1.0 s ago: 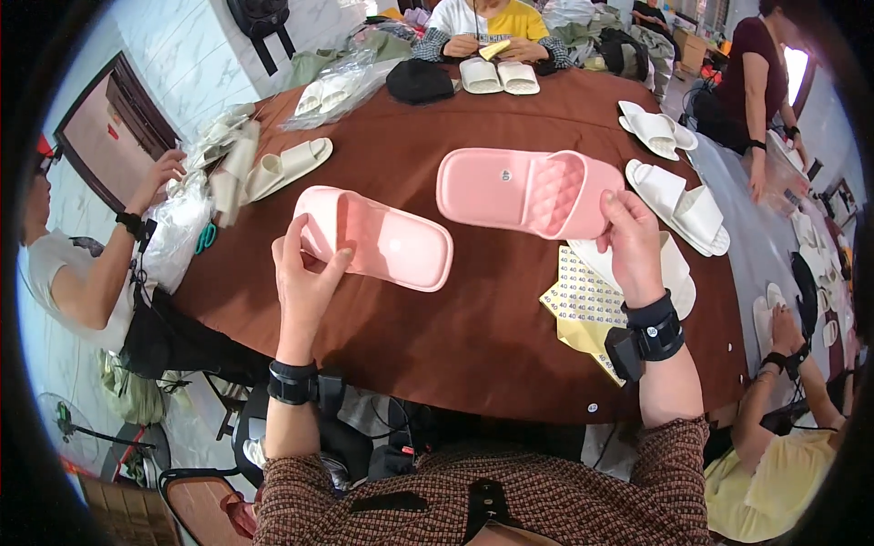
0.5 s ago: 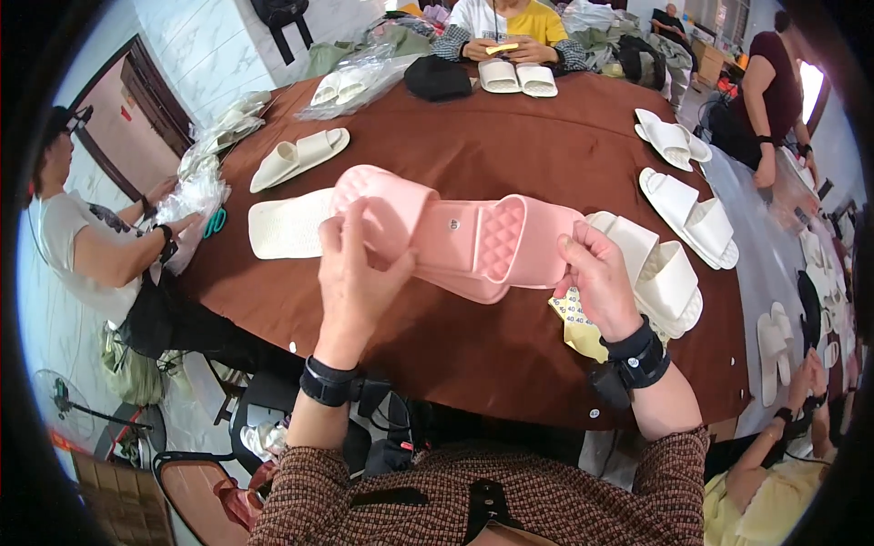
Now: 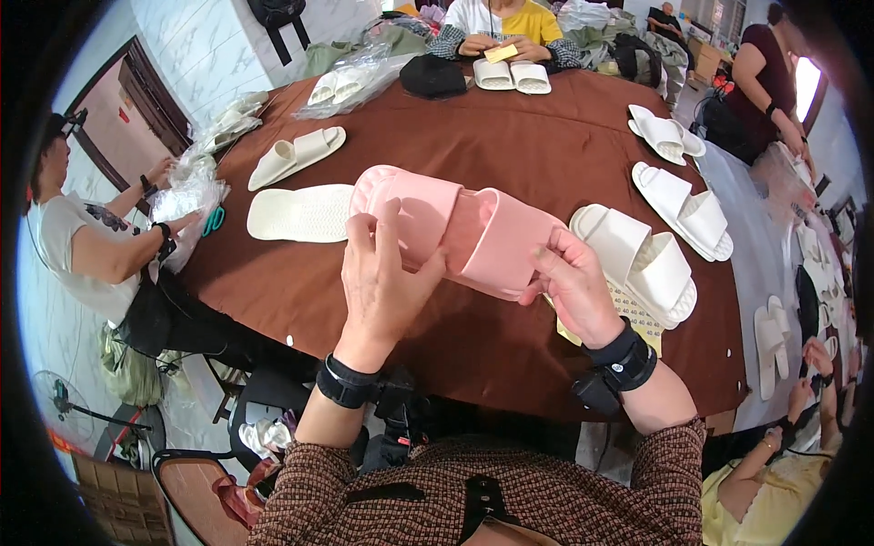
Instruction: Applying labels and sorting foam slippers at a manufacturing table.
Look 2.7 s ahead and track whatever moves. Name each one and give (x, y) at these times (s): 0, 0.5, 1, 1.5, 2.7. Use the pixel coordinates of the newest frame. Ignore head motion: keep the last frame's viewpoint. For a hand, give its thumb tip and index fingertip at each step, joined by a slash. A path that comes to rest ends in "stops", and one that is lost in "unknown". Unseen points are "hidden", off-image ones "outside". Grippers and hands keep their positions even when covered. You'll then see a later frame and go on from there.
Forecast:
pink foam slipper: (423, 225) (444, 214) (496, 156) (703, 155) hidden
pink foam slipper: (494, 243) (505, 236) (549, 193) (710, 169) hidden
white foam slipper with textured sole: (309, 214) (309, 214) (309, 214) (309, 214) (323, 203)
left hand: (433, 253)/(398, 200) (442, 248)/(415, 203) (410, 255)/(397, 211) (276, 245)/(275, 238) (295, 205)/(300, 210)
right hand: (537, 243)/(526, 248) (532, 242)/(524, 244) (599, 211)/(593, 211) (708, 182)/(718, 168) (609, 204)/(601, 197)

